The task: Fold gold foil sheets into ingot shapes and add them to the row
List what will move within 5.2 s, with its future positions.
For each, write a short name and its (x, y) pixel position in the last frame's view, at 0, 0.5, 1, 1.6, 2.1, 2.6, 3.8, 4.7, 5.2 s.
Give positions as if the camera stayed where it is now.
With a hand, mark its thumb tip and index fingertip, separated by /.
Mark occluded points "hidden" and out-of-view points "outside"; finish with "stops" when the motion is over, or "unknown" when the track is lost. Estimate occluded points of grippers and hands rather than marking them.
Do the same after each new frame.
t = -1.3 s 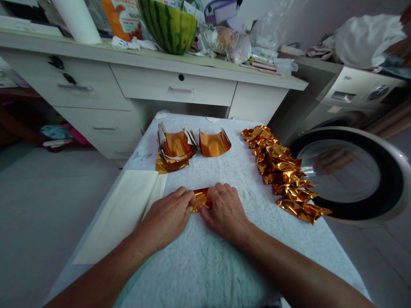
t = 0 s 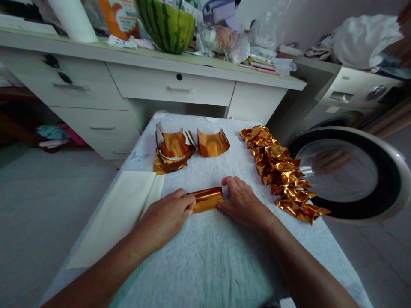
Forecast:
gold foil sheet with white backing: (205, 200) (206, 199) (206, 200) (206, 198) (209, 194) (203, 197) (205, 194) (201, 191) (205, 200)
left hand: (190, 207)/(189, 214) (189, 209)/(189, 214) (189, 210)/(190, 213) (190, 208)/(189, 192) (194, 196)/(192, 199) (195, 189)/(194, 185) (206, 204)/(209, 189) (191, 186)/(190, 187) (192, 191)/(185, 178)
right hand: (220, 202)/(222, 186) (227, 203)/(224, 186) (229, 196)/(224, 187) (224, 201)/(223, 201) (223, 194)/(226, 195) (222, 190)/(225, 194) (214, 195)/(211, 192) (213, 190)/(214, 189) (217, 192)/(223, 179)

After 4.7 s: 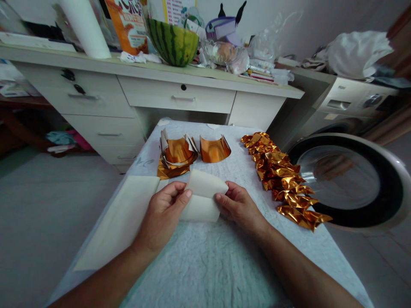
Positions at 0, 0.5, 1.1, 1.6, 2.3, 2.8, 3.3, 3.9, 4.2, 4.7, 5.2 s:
gold foil sheet with white backing: (203, 196) (207, 205) (209, 208) (211, 208) (210, 208) (207, 209) (204, 203) stops
left hand: (193, 191)/(193, 191) (195, 196)/(188, 183) (195, 205)/(206, 207) (199, 212)/(210, 207) (200, 215)/(210, 207) (199, 216)/(205, 211) (185, 210)/(200, 213) (193, 207)/(190, 197) (192, 205)/(187, 202) (192, 204)/(190, 203) (193, 204)/(190, 203)
right hand: (215, 195)/(215, 194) (218, 198)/(224, 185) (222, 200)/(224, 200) (235, 217)/(227, 206) (229, 222)/(214, 217) (217, 223)/(214, 227) (217, 207)/(215, 210) (216, 205)/(214, 207) stops

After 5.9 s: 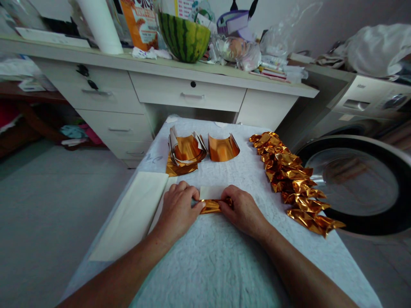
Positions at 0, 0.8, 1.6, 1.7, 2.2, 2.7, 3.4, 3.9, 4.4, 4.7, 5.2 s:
left hand: (200, 202)/(197, 202) (200, 204)/(201, 204) (201, 203)/(201, 203) (201, 203)/(200, 204) (201, 202)/(201, 203) (201, 203)/(200, 204) (200, 201)/(198, 204) (203, 202)/(207, 202) (208, 203)/(209, 206) (209, 205)/(209, 206) (205, 206)/(209, 206)
right hand: (223, 204)/(222, 205) (221, 203)/(223, 205) (222, 203)/(223, 206) (221, 202)/(223, 205) (221, 201)/(223, 205) (221, 201)/(223, 205) (222, 202)/(223, 203) (225, 200)/(224, 191) (226, 198)/(225, 190) (229, 198)/(226, 190) (231, 197)/(228, 192)

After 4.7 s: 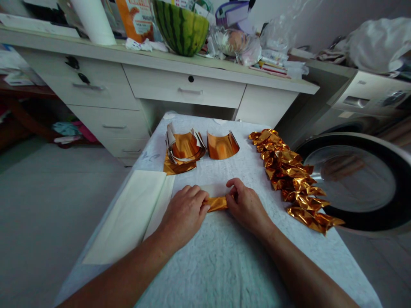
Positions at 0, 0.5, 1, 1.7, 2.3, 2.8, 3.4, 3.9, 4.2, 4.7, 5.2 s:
left hand: (208, 204)/(209, 204) (204, 205)/(209, 205) (205, 206)/(208, 205) (195, 215)/(207, 205) (204, 229)/(208, 210) (203, 227)/(207, 210) (201, 227)/(209, 212) (202, 229)/(213, 208) (201, 226)/(211, 209) (194, 230)/(201, 215) (194, 232)/(201, 217)
right hand: (229, 196)/(226, 188) (231, 196)/(228, 190) (226, 198)/(225, 190) (227, 198)/(226, 191) (227, 198)/(226, 191) (227, 198)/(227, 192) (229, 197)/(228, 191) (223, 202)/(216, 206) (219, 201)/(215, 204) (205, 208)/(214, 202) (216, 207)/(218, 189)

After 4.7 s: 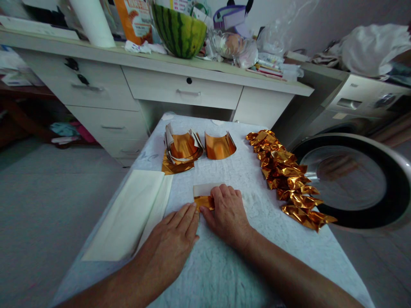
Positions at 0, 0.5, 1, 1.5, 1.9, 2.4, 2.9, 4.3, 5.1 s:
left hand: (192, 228)/(198, 214) (192, 229)/(198, 215) (189, 229)/(198, 215) (191, 221)/(203, 212) (201, 213)/(206, 209) (195, 205)/(204, 205) (193, 201)/(202, 200) (207, 209)/(209, 213) (210, 206)/(210, 212)
right hand: (202, 206)/(211, 200) (213, 206)/(215, 188) (227, 204)/(228, 182) (241, 200)/(237, 191) (223, 207)/(221, 204) (223, 209)/(222, 202) (230, 202)/(225, 202) (222, 208)/(221, 211) (219, 203)/(221, 207)

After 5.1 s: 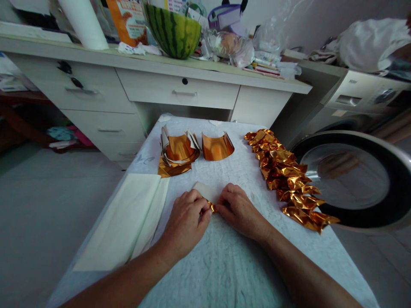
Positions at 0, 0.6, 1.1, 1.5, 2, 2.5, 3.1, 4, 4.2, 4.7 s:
left hand: (208, 209)/(209, 215) (207, 207)/(207, 214) (206, 207)/(206, 214) (205, 209)/(205, 216) (203, 213)/(208, 211) (204, 212)/(215, 208) (205, 211)/(215, 208) (205, 207)/(214, 203) (195, 199)/(193, 179) (194, 198)/(196, 178)
right hand: (217, 206)/(220, 210) (217, 206)/(220, 210) (216, 205)/(219, 209) (215, 205)/(219, 209) (216, 205)/(219, 209) (214, 206)/(219, 202) (216, 207)/(220, 191) (214, 207)/(222, 188) (213, 206)/(221, 189) (217, 209)/(218, 195)

